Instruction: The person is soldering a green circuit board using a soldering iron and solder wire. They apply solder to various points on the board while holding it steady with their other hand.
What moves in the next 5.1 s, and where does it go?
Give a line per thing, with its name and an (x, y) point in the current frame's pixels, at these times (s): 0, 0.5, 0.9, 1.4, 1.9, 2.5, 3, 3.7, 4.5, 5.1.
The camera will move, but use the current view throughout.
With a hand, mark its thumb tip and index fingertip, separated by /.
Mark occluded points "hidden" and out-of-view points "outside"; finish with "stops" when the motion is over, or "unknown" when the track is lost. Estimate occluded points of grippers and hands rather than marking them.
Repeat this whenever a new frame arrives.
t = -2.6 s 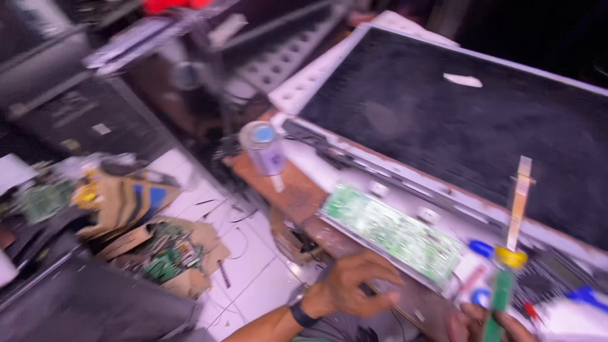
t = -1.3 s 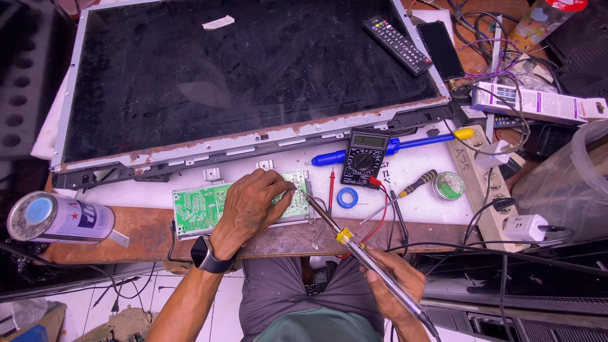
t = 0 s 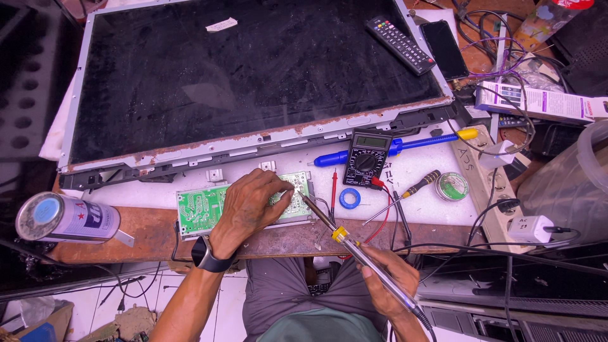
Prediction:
soldering iron with yellow collar: (358, 253) (357, 252) (357, 252) (353, 251) (351, 253) (351, 254) (390, 250) (399, 241) (362, 248) (357, 249)
blue solder wire spool: (349, 198) (349, 198) (349, 198) (349, 198) (349, 198) (349, 198) (349, 198) (325, 229) (268, 196) (280, 189)
left hand: (291, 189)/(290, 189) (291, 190)/(290, 189) (292, 190)/(291, 187) (292, 191)/(288, 191) (291, 188)/(289, 189) (291, 191)/(289, 190) (339, 212)/(335, 197) (345, 238)/(337, 215) (282, 195)/(282, 193) (288, 195)/(290, 178)
right hand: (366, 266)/(364, 247) (364, 265)/(362, 247) (366, 266)/(364, 248) (361, 266)/(360, 249) (358, 269)/(357, 251) (360, 270)/(360, 252) (399, 270)/(399, 248) (401, 268)/(414, 245) (371, 265)/(370, 243) (366, 264)/(365, 245)

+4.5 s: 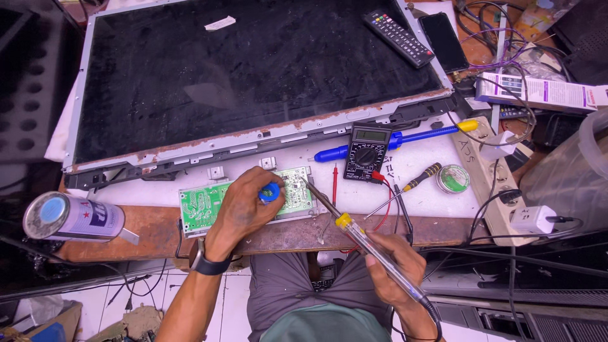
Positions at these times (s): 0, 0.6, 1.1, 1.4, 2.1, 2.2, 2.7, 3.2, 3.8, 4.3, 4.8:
blue solder wire spool: (269, 192) (281, 184) (281, 185) (281, 184) (282, 184) (283, 185) (278, 190) stops
left hand: (282, 190)/(282, 187) (289, 190)/(290, 173) (288, 191)/(289, 173) (289, 191)/(290, 172) (287, 191)/(292, 171) (289, 191)/(293, 172) (289, 187)/(292, 187) stops
right hand: (371, 257)/(371, 235) (367, 257)/(366, 238) (365, 255)/(364, 237) (365, 255)/(364, 238) (365, 255)/(364, 237) (365, 255)/(364, 239) (368, 257)/(368, 238) (365, 257)/(365, 239) (362, 259)/(362, 241) stops

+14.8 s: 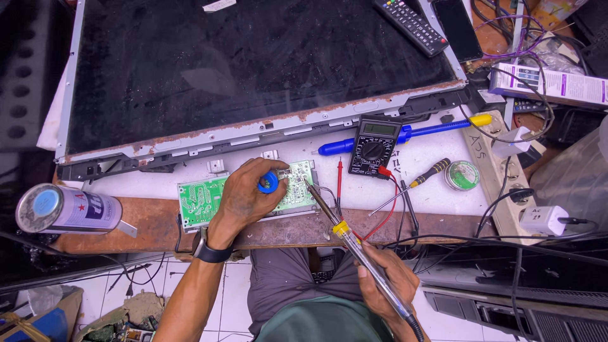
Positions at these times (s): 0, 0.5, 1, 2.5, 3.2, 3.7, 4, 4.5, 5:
soldering iron with yellow collar: (355, 248) (356, 249) (359, 250) (353, 247) (352, 248) (352, 248) (354, 248) (361, 246) (346, 223)
blue solder wire spool: (268, 182) (273, 176) (273, 172) (274, 170) (274, 170) (273, 170) (273, 170) (270, 171) (308, 250)
left hand: (284, 180)/(286, 168) (288, 183)/(285, 167) (294, 183)/(286, 161) (293, 180)/(287, 165) (292, 180)/(286, 165) (292, 181)/(287, 165) (294, 180)/(287, 165) (289, 179)/(286, 162) (315, 255)/(323, 233)
right hand: (363, 266)/(367, 246) (363, 268)/(367, 248) (367, 268)/(370, 248) (359, 266)/(363, 246) (359, 266)/(362, 248) (359, 267)/(362, 248) (362, 267)/(365, 248) (370, 265)/(372, 245) (345, 258)/(344, 235)

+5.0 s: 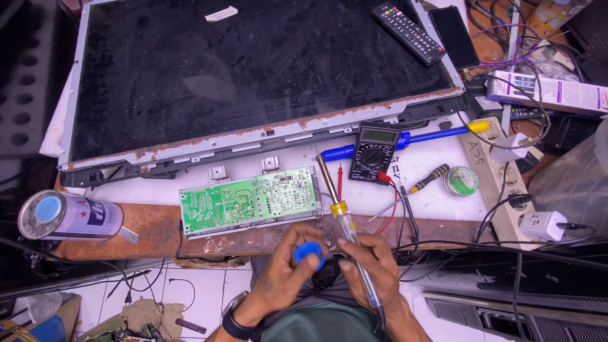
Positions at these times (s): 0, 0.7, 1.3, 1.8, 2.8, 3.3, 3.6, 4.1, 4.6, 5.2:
soldering iron with yellow collar: (347, 228) (341, 233) (353, 254) (349, 253) (347, 253) (349, 253) (346, 253) (348, 253) (351, 252) (350, 247)
blue solder wire spool: (309, 255) (297, 267) (268, 204) stops
left hand: (316, 259)/(323, 238) (322, 267)/(316, 268) (281, 197)/(277, 201) stops
right hand: (345, 263)/(345, 240) (336, 260)/(337, 252) (356, 269)/(357, 255) (353, 266)/(354, 254) (351, 265)/(351, 254) (353, 267)/(354, 254) (349, 266)/(351, 254) (352, 267)/(354, 254) (356, 265)/(357, 254) (354, 254)/(354, 244)

